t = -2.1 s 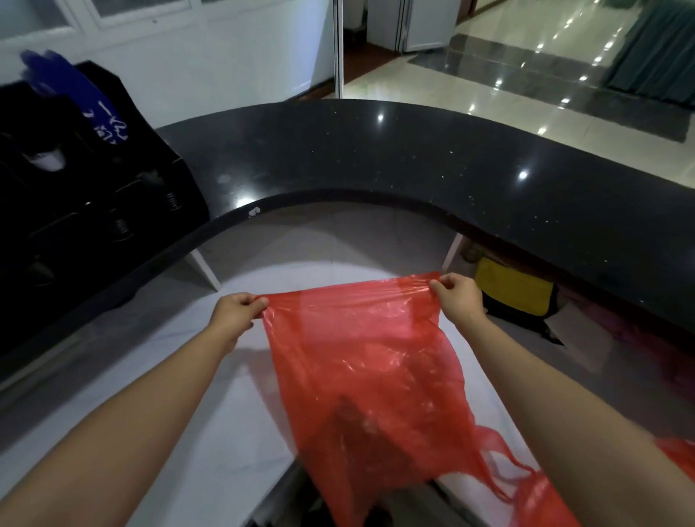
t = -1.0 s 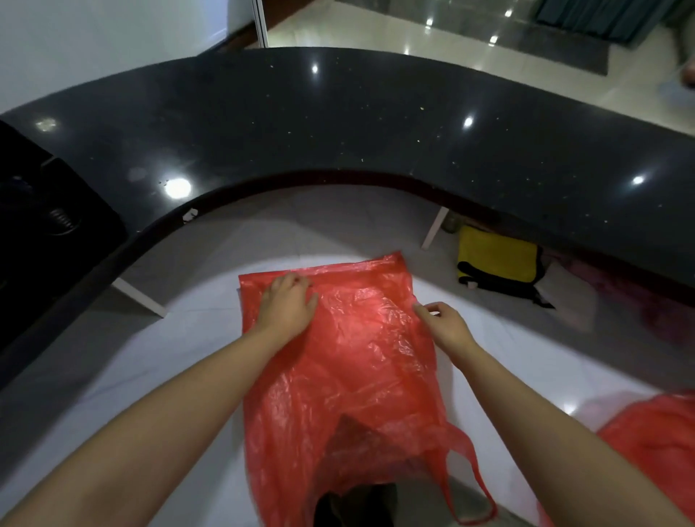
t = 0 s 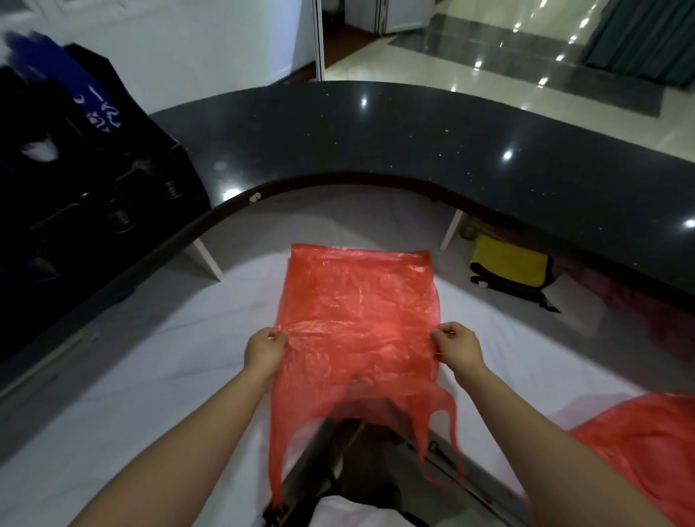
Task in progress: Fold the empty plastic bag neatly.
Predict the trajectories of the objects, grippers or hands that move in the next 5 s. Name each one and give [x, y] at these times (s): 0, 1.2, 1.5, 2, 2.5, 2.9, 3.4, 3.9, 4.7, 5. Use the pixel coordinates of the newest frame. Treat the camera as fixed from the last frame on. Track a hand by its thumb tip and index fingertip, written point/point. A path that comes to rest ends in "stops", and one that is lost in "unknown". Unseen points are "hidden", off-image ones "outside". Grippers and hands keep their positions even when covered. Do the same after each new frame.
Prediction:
empty red plastic bag: [357, 329] [344, 341] [344, 341] [355, 332] [360, 329] [362, 329] [360, 329] [357, 337] [355, 342] [352, 355]
left hand: [286, 336]/[287, 342] [437, 468]/[399, 446] [439, 460]/[425, 473] [403, 469]/[411, 489] [287, 367]/[280, 363] [285, 383]/[281, 384] [276, 387]/[279, 399] [266, 397]/[259, 408] [348, 282]/[343, 262] [342, 290]/[338, 269]
right hand: [433, 334]/[432, 337] [432, 350]/[431, 376] [407, 333]/[413, 348] [421, 322]/[421, 333] [408, 367]/[410, 389] [414, 394]/[413, 396] [423, 404]/[419, 409] [416, 424]/[422, 432] [363, 281]/[378, 264] [372, 296]/[386, 280]

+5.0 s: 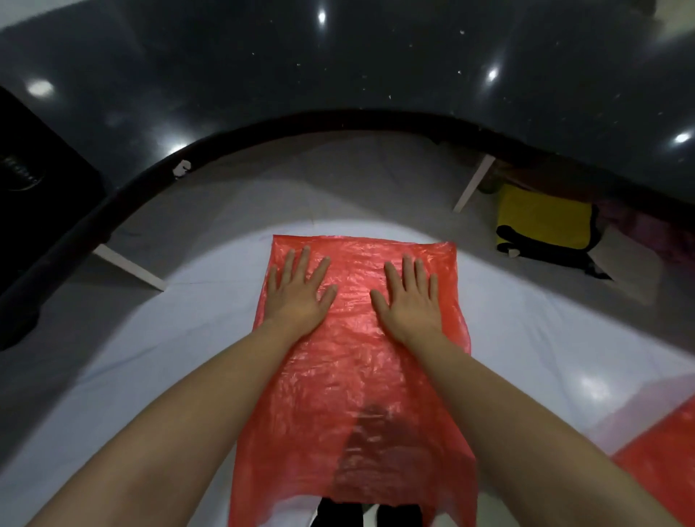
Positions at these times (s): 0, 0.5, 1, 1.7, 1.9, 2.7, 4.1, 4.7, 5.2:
empty red plastic bag: [357, 364] [362, 361] [360, 355] [361, 350] [359, 354] [360, 357] [347, 302] [348, 306] [351, 310]
left hand: [334, 283]/[324, 253] [324, 281]/[313, 249] [333, 274]/[325, 245] [343, 319]/[335, 287] [335, 356]/[331, 319] [247, 367]/[240, 365] [291, 386]/[288, 349] [289, 350]/[284, 330] [384, 439]/[374, 395]
right hand: [375, 287]/[390, 261] [415, 281]/[432, 256] [361, 274]/[377, 247] [362, 317]/[378, 283] [372, 352]/[383, 318] [466, 352]/[461, 351] [422, 374]/[427, 338] [405, 396]/[404, 404] [437, 390]/[427, 373]

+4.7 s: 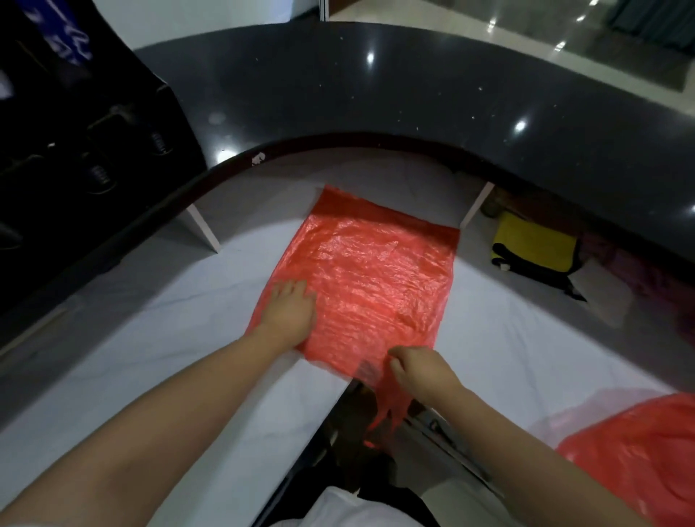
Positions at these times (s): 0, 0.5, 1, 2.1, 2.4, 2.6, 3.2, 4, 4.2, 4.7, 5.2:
empty red plastic bag: [362, 285] [364, 287] [327, 303] [292, 338] [298, 359] [292, 362] [303, 320] [315, 301] [312, 299] [303, 298] [302, 297]
left hand: [310, 310]/[308, 296] [375, 388]/[372, 357] [312, 411]/[302, 374] [316, 428]/[315, 387] [298, 416]/[300, 416] [291, 397]/[288, 407] [293, 314]/[299, 301] [324, 271]/[317, 269] [319, 269]/[315, 265] [355, 296]/[352, 271] [353, 301]/[351, 273]
right hand: [397, 357]/[395, 366] [424, 361]/[418, 349] [341, 399]/[343, 392] [385, 384]/[380, 377] [390, 406]/[380, 378] [385, 422]/[368, 369] [383, 323]/[376, 317] [396, 284]/[401, 297] [394, 282]/[401, 297] [393, 280]/[405, 291] [361, 305]/[369, 281]

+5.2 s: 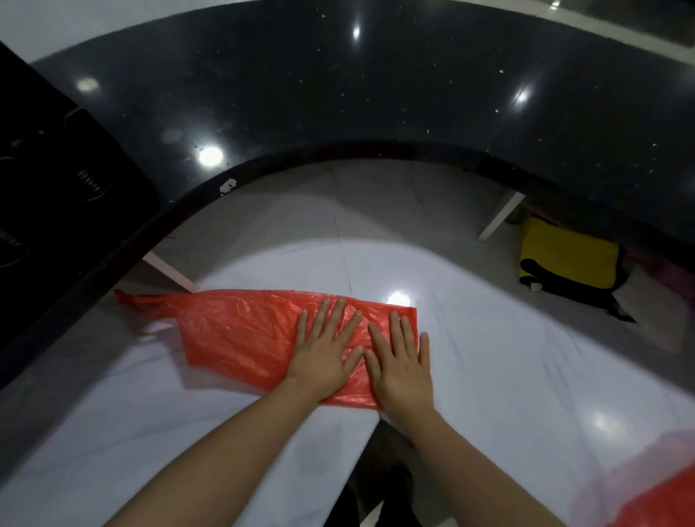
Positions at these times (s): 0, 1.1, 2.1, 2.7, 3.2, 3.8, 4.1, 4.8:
empty red plastic bag: [299, 346] [395, 367] [382, 370] [389, 369] stops
left hand: [360, 345]/[355, 308] [449, 386]/[441, 345] [273, 331]/[265, 302] [379, 351]/[379, 319] [290, 321]/[286, 293] [366, 341]/[361, 306] [437, 367]/[434, 335] [275, 319]/[267, 293]
right hand: [371, 351]/[377, 319] [499, 364]/[519, 342] [448, 371]/[455, 339] [397, 354]/[394, 320] [464, 359]/[474, 329] [442, 352]/[453, 321] [450, 360]/[454, 331] [445, 357]/[452, 328]

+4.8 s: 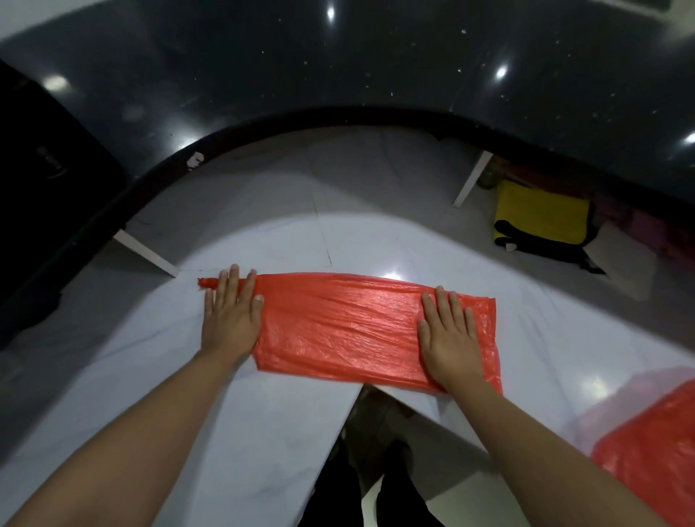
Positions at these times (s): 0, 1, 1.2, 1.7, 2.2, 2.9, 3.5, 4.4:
empty red plastic bag: [371, 331] [377, 331] [385, 334] [399, 340] [372, 332] [400, 333] [419, 344] [425, 353]
left hand: [256, 295]/[247, 271] [270, 276]/[261, 268] [283, 293]/[284, 262] [293, 287]/[285, 269] [277, 266]/[274, 267] [420, 292]/[421, 273] [480, 382]/[472, 355] [374, 374]/[372, 337]
right hand: [423, 319]/[430, 292] [290, 319]/[288, 289] [318, 311]/[309, 283] [319, 322]/[324, 292] [369, 316]/[384, 286] [444, 360]/[447, 329] [500, 375]/[488, 351] [477, 385]/[467, 360]

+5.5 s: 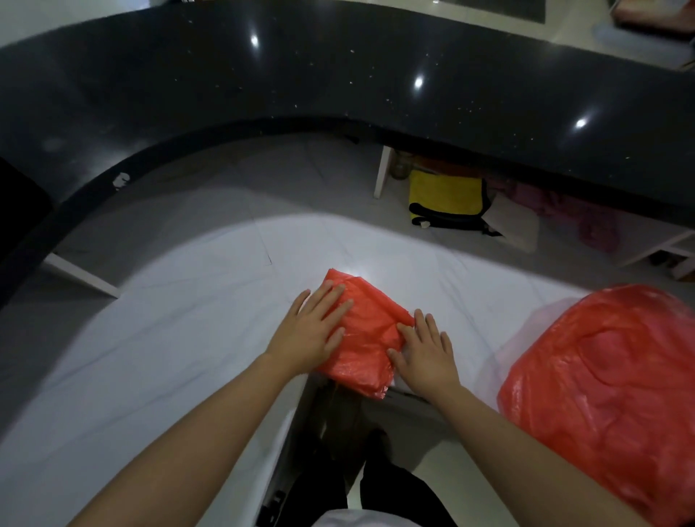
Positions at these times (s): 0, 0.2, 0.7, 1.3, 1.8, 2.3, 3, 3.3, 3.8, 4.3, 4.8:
empty red plastic bag: [358, 331] [357, 334] [356, 334] [352, 334] [355, 335] [353, 336] [323, 307] [309, 325] [321, 332] [320, 319] [318, 311]
left hand: [342, 326]/[348, 296] [354, 323]/[355, 291] [347, 324]/[345, 291] [329, 313]/[327, 285] [345, 315]/[341, 286] [341, 323]/[341, 296] [290, 329]/[281, 310] [298, 392]/[288, 362] [296, 378]/[314, 343] [289, 343]/[291, 334] [279, 319]/[267, 320]
right hand: [390, 345]/[401, 322] [394, 342]/[403, 315] [357, 311]/[362, 286] [362, 324]/[375, 300] [382, 321]/[392, 294] [367, 328]/[370, 301] [346, 383]/[330, 345] [346, 384]/[336, 354] [367, 362]/[352, 346] [370, 327]/[353, 314] [354, 307]/[363, 315]

